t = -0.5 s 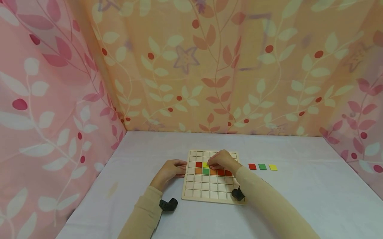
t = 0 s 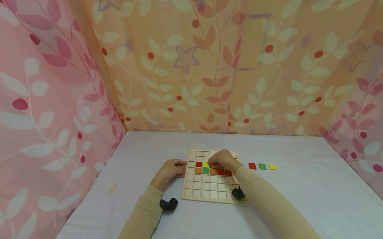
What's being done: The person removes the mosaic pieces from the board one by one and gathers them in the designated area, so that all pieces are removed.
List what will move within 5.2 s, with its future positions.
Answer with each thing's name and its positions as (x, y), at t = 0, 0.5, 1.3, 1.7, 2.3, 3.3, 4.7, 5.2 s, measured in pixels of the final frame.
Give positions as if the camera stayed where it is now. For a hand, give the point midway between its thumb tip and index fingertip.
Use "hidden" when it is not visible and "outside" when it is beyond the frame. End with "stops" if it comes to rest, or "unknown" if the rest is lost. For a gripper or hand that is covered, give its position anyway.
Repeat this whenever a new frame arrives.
yellow square mosaic tile: (206, 164) (205, 165) (217, 161) (228, 160) (244, 161) (266, 162) hidden hidden
right hand: (207, 162) (207, 163) (218, 159) (230, 158) (246, 159) (268, 161) unknown

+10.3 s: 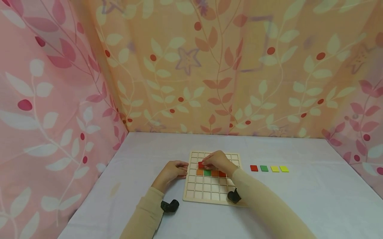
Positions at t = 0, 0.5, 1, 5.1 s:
red square mosaic tile: (202, 165) (216, 163) (231, 161) (294, 169)
right hand: (202, 163) (217, 160) (232, 159) (289, 158)

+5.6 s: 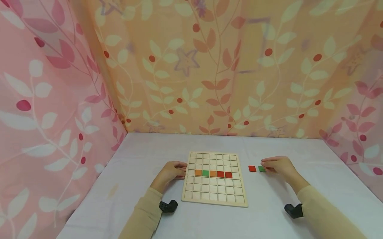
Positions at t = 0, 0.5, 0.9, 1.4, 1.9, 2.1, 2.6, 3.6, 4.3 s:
red square mosaic tile: (229, 175) (229, 175) (229, 175) (229, 175) (228, 175) (229, 175) (229, 175) (228, 174) (241, 174)
right hand: (262, 164) (245, 169) (236, 173) (231, 175) (231, 175) (231, 175) (230, 174) (230, 173) (243, 173)

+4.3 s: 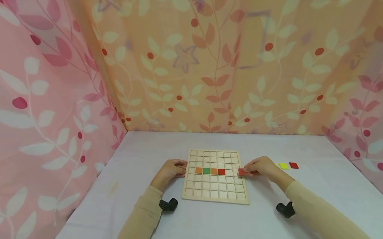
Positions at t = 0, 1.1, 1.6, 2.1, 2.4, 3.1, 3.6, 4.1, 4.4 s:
red square mosaic tile: (242, 172) (257, 174) (257, 175) (256, 175) (256, 175) (256, 176) hidden hidden hidden
right hand: (244, 171) (258, 173) (259, 174) (259, 174) (259, 174) (237, 169) (225, 171) stops

